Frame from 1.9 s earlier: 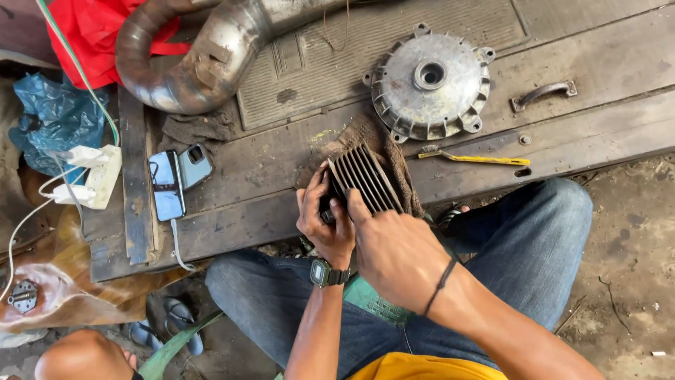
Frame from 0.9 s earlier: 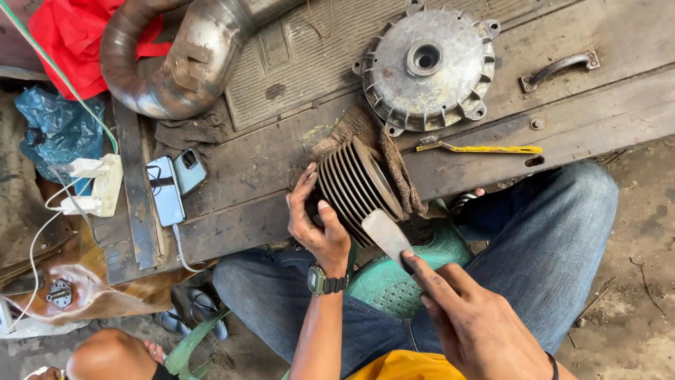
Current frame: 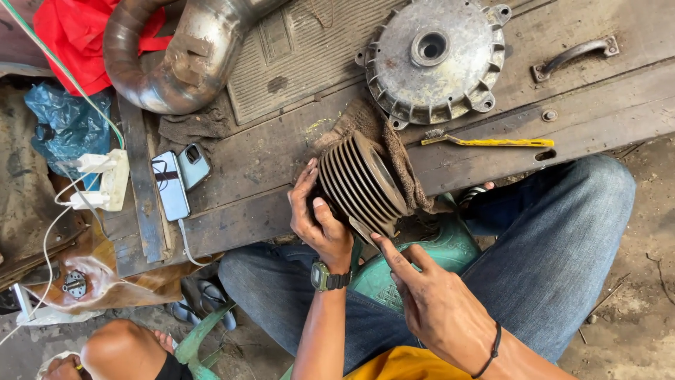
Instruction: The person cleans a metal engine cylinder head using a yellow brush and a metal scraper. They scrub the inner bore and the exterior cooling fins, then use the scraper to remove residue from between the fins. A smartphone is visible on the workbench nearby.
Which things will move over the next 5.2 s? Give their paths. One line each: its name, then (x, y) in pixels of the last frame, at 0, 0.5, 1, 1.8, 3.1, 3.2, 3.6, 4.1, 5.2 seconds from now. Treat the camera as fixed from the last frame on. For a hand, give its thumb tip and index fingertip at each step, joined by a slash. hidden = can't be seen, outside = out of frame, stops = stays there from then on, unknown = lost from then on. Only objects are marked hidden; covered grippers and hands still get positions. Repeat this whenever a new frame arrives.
finned metal engine cylinder: (360, 186) (365, 185) (372, 179) (390, 168) (382, 171) (382, 170) (383, 171) (385, 169) (379, 173)
flat metal scraper: (371, 239) (385, 245) (378, 247) (396, 250) (418, 205) (411, 210) (407, 215) (402, 211) (403, 202)
left hand: (315, 198)/(318, 173) (308, 198)/(311, 179) (303, 209)/(304, 197) (324, 212)/(322, 197) (362, 213)/(311, 174) (363, 213)/(317, 168) (364, 211)/(320, 163) (359, 209)/(319, 163) (353, 218)/(326, 159)
right hand: (402, 282)/(375, 233) (411, 287)/(392, 242) (384, 269)/(374, 229) (395, 278)/(396, 236) (421, 218)/(426, 221) (415, 228)/(417, 230) (409, 234)/(414, 236) (402, 230)/(408, 230) (409, 219)/(410, 212)

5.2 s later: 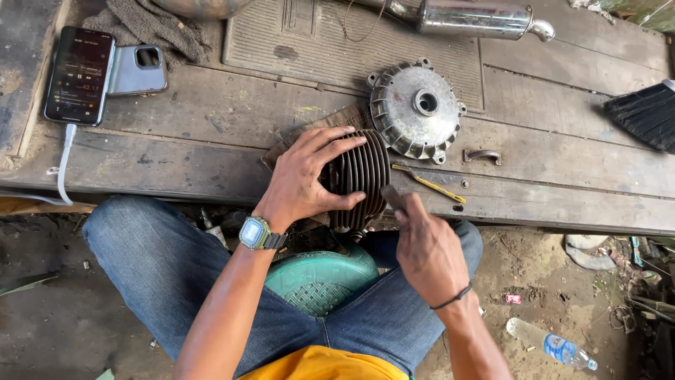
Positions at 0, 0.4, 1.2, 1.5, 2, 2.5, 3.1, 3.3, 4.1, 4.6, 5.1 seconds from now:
finned metal engine cylinder: (355, 176) (355, 178) (351, 178) (351, 178) (351, 178) (351, 178) (351, 178) (351, 178) (351, 178) (354, 178) (361, 203)
flat metal scraper: (397, 202) (385, 220) (407, 233) (412, 226) (408, 226) (407, 226) (405, 226) (404, 227) (420, 215) (411, 216) (424, 205)
left hand: (367, 197)/(365, 138) (369, 202)/(368, 139) (228, 146)/(203, 119) (115, 113)/(58, 77) (121, 113)/(80, 82) (121, 112)/(52, 72) (122, 113)/(51, 74) (122, 112)/(56, 75) (279, 171)/(240, 127) (371, 207)/(325, 154) (376, 252)/(344, 199)
right hand: (401, 215)/(396, 212) (391, 235)/(388, 221) (404, 237)/(405, 233) (410, 229)/(408, 232) (405, 229)/(404, 230) (405, 229)/(403, 231) (403, 229)/(402, 229) (403, 229)/(401, 226) (414, 219)/(413, 219) (407, 217)/(402, 214) (401, 197)/(403, 202)

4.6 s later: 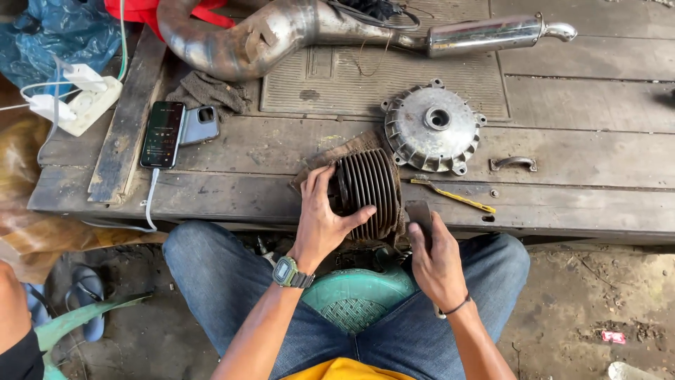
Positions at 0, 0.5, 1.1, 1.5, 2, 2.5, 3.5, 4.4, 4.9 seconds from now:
finned metal engine cylinder: (367, 193) (376, 216) (373, 232) (373, 203) (378, 193) (373, 192) (370, 199) (362, 199) (355, 195)
flat metal scraper: (421, 224) (430, 212) (417, 244) (420, 219) (423, 210) (419, 207) (411, 208) (403, 219) (394, 204)
left hand: (376, 215)/(336, 173) (389, 260)/(352, 210) (335, 223)/(339, 222) (333, 193)/(332, 190) (344, 180)/(333, 169) (332, 180)/(332, 172) (334, 190)/(336, 185) (330, 196)/(332, 187) (353, 231)/(318, 187)
right hand: (415, 224)/(413, 223) (405, 205)/(411, 211) (403, 244)/(406, 263) (406, 216)/(408, 240) (410, 206)/(411, 228) (404, 201)/(407, 225) (396, 203)/(402, 232) (384, 217)/(390, 234) (378, 208)/(373, 192)

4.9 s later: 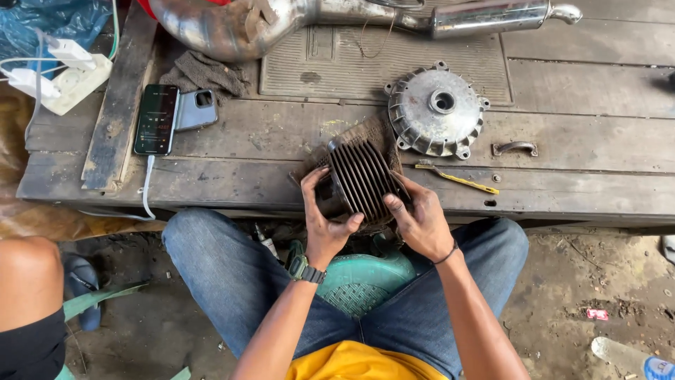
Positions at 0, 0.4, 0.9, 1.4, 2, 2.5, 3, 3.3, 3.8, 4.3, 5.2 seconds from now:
finned metal engine cylinder: (361, 182) (369, 181) stops
flat metal scraper: (402, 190) (409, 228) (370, 232) (360, 247) (361, 252) (366, 240) (351, 219) (366, 228) (360, 229) (366, 234) (358, 247)
left hand: (362, 217)/(324, 173) (334, 189)/(335, 180) (331, 184)/(331, 170) (330, 184)/(336, 168) (333, 183)/(336, 170) (351, 194)/(334, 174) (346, 192)/(335, 179) (352, 196)/(336, 174) (350, 196)/(336, 174) (356, 203)/(339, 180) (347, 200)/(331, 180)
right hand: (386, 194)/(380, 178) (411, 240)/(416, 232) (384, 260)/(376, 231) (376, 275)/(366, 239) (374, 276)/(366, 246) (374, 259)/(368, 233) (364, 243)/(354, 209) (383, 267)/(374, 223) (380, 271)/(367, 225) (381, 271)/(373, 235) (379, 282)/(365, 247)

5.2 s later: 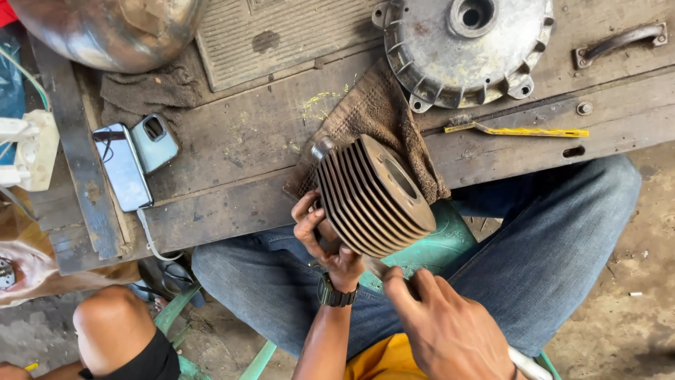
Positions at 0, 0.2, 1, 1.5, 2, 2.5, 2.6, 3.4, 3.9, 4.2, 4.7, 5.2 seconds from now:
finned metal engine cylinder: (372, 196) (372, 194) (372, 196) (383, 211) (387, 226) (353, 180) (348, 173) (355, 195) (384, 225) (395, 222) (400, 213) (398, 209)
flat metal scraper: (383, 272) (383, 267) (427, 279) (465, 254) (450, 243) (432, 193) (423, 185) (418, 222) (395, 247) (393, 240) (389, 232) (391, 226)
left hand: (345, 247)/(322, 214) (343, 249)/(324, 203) (317, 222)/(318, 196) (335, 239)/(332, 208) (345, 239)/(328, 211) (314, 194)/(300, 169) (306, 180)/(296, 160) (354, 170)/(333, 149) (374, 227)/(346, 165) (383, 238)/(343, 170) (383, 236)/(343, 167) (379, 230)/(342, 166)
right hand: (416, 315)/(390, 273) (414, 304)/(394, 270) (441, 303)/(424, 282) (451, 268)/(437, 220) (430, 248)/(440, 269) (418, 210)/(425, 227) (397, 189)/(399, 204) (400, 230)/(397, 197) (398, 258)/(398, 257) (405, 255)/(401, 254) (406, 254)/(402, 247) (403, 245)/(401, 239)

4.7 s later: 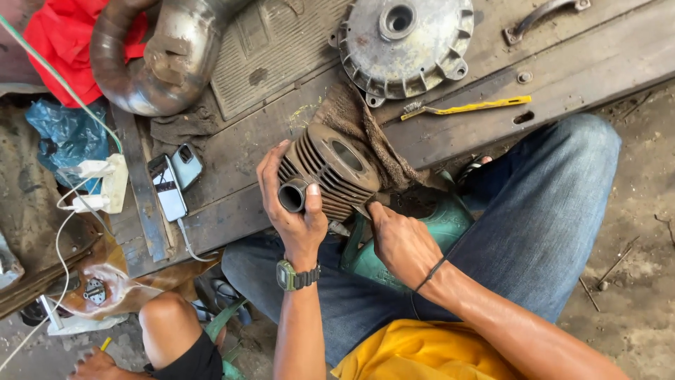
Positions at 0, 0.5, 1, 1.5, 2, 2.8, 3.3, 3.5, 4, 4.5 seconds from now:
finned metal engine cylinder: (328, 174) (326, 171) (323, 174) (320, 183) (317, 189) (314, 190) (309, 174) (304, 170) (302, 169) (309, 162)
flat metal scraper: (365, 213) (368, 210) (365, 211) (369, 204) (367, 208) (374, 208) (372, 194) (372, 195) (364, 194) (363, 180)
left hand: (308, 188)/(283, 145) (306, 184)/(282, 145) (304, 185)/(280, 146) (304, 187)/(280, 149) (304, 189)/(277, 151) (304, 187)/(274, 154) (292, 156)/(271, 130) (281, 149)/(268, 124) (278, 143)/(262, 120) (281, 136)/(264, 118)
right hand: (382, 232)/(378, 225) (381, 225)/(379, 221) (379, 226)/(378, 221) (377, 218)/(377, 215) (379, 226)/(378, 222) (374, 217)/(381, 222) (371, 202)/(377, 210) (369, 206)/(374, 211) (357, 201)/(362, 205) (359, 190)/(371, 189)

